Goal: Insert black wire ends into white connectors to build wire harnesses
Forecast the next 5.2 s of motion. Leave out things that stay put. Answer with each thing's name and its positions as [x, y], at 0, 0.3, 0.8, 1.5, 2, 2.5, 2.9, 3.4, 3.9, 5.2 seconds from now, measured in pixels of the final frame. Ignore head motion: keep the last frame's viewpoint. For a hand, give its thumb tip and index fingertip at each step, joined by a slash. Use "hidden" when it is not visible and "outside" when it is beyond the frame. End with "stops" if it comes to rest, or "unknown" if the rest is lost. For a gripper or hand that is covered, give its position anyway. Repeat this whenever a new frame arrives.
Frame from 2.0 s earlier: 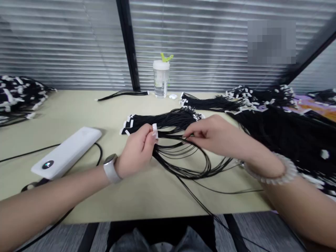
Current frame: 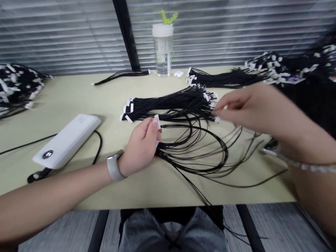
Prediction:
looped black wire harness with white connectors: [186, 149] [188, 153] [190, 162] [190, 167] [193, 170] [191, 162] [184, 141] [183, 142] [188, 154] [188, 150]
left hand: [155, 119]/[157, 137] [159, 120]/[160, 140] [161, 125]/[162, 144] [168, 130]/[167, 149] [174, 136]/[171, 152] [168, 127]/[166, 145] [150, 114]/[155, 130] [147, 114]/[153, 133] [154, 119]/[159, 132] [157, 120]/[161, 138]
right hand: [216, 115]/[216, 117] [261, 65]/[265, 51] [192, 129]/[190, 134] [183, 133]/[188, 140] [178, 138]/[184, 143] [187, 126]/[190, 130] [194, 129]/[226, 127] [192, 153]/[210, 158] [169, 155]/[178, 166] [273, 60]/[254, 53]

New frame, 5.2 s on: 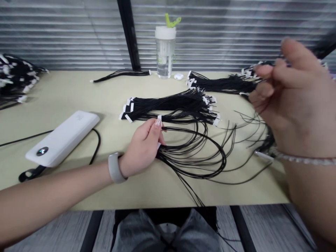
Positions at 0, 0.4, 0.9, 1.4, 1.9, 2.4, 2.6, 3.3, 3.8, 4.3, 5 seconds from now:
looped black wire harness with white connectors: [188, 151] [188, 158] [189, 162] [191, 165] [192, 166] [187, 156] [187, 147] [189, 159] [188, 158] [188, 155] [189, 156]
left hand: [159, 121]/[162, 138] [165, 126]/[165, 143] [167, 130]/[167, 148] [170, 133]/[168, 149] [171, 137]/[169, 151] [164, 121]/[163, 140] [156, 116]/[158, 135] [155, 122]/[161, 135] [156, 121]/[161, 135] [156, 119]/[161, 133] [160, 121]/[163, 140]
right hand: [269, 70]/[253, 62] [189, 127]/[186, 134] [187, 131]/[185, 137] [190, 132]/[188, 139] [186, 134]/[183, 140] [186, 136]/[201, 87] [201, 156]/[216, 123] [170, 158]/[184, 169] [169, 157]/[179, 167] [183, 152]/[187, 159] [205, 116]/[199, 103]

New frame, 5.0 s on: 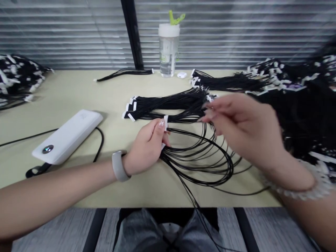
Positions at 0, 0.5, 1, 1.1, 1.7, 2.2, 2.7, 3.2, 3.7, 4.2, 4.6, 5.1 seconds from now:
looped black wire harness with white connectors: [193, 155] [193, 163] [194, 167] [194, 167] [194, 168] [194, 168] [195, 168] [188, 145] [192, 152] [190, 148] [189, 149] [192, 160]
left hand: [164, 120]/[167, 139] [169, 123]/[169, 143] [173, 127]/[170, 148] [173, 127]/[170, 149] [175, 128]/[172, 148] [177, 130]/[173, 148] [181, 134]/[175, 150] [157, 114]/[159, 133] [164, 117]/[166, 133] [163, 116]/[164, 134] [164, 118]/[165, 137] [168, 125]/[169, 144]
right hand: [211, 115]/[204, 102] [191, 133]/[195, 139] [193, 131]/[197, 139] [191, 133]/[198, 141] [188, 135]/[196, 144] [188, 135]/[195, 142] [185, 136]/[193, 133] [191, 144]/[215, 152] [172, 155]/[182, 163] [195, 141]/[195, 146] [260, 73]/[254, 63] [193, 130]/[192, 135]

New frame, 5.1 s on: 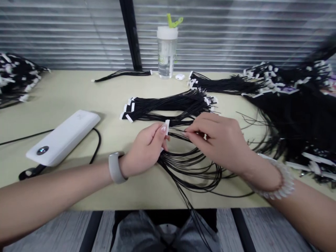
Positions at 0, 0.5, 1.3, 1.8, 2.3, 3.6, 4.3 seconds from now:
looped black wire harness with white connectors: [189, 161] [190, 164] [191, 165] [192, 166] [190, 154] [190, 156] [188, 161]
left hand: [166, 126]/[166, 145] [169, 129]/[168, 147] [171, 130]/[169, 147] [174, 133]/[170, 148] [158, 118]/[161, 135] [163, 121]/[164, 143] [164, 124]/[166, 143]
right hand: [191, 131]/[190, 136] [190, 134]/[188, 137] [190, 135]/[189, 139] [184, 134]/[189, 133] [182, 161]/[203, 169] [252, 80]/[253, 60] [188, 134]/[185, 133]

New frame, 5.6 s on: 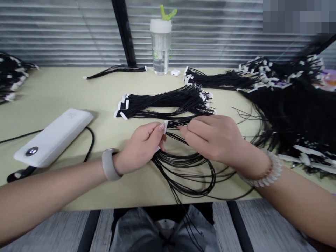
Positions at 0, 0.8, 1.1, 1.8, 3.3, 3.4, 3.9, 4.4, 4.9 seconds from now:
looped black wire harness with white connectors: [184, 162] [183, 163] [184, 163] [185, 153] [183, 151] [183, 153] [184, 160] stops
left hand: [165, 124]/[164, 143] [166, 125]/[164, 143] [166, 125]/[165, 143] [155, 116]/[158, 132] [158, 119]/[159, 136] [159, 119]/[160, 137] [164, 125]/[164, 143] [165, 127]/[164, 144] [167, 125]/[166, 140]
right hand: [187, 131]/[193, 137] [183, 131]/[187, 137] [180, 131]/[184, 137] [168, 161]/[184, 170] [205, 105]/[205, 107] [188, 123]/[192, 128] [180, 128]/[180, 134] [177, 130]/[179, 135] [174, 127]/[179, 131]

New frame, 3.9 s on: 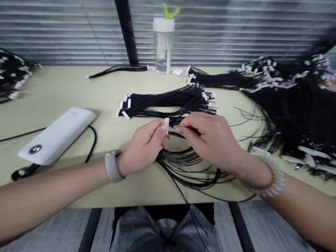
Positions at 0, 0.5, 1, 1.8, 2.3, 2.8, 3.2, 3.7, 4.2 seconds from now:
looped black wire harness with white connectors: [186, 160] [187, 160] [187, 160] [186, 146] [188, 153] [188, 155] [186, 147] [187, 152] [188, 162]
left hand: [166, 125]/[166, 142] [168, 127]/[166, 144] [170, 124]/[168, 140] [153, 112]/[157, 132] [154, 116]/[158, 134] [156, 116]/[159, 134] [154, 114]/[159, 133] [159, 118]/[161, 138] [166, 123]/[166, 142]
right hand: [182, 128]/[183, 134] [180, 129]/[181, 135] [176, 127]/[181, 131] [176, 154]/[194, 161] [164, 153]/[180, 164] [167, 154]/[177, 163] [207, 121]/[204, 124] [257, 75]/[260, 63] [186, 131]/[185, 137]

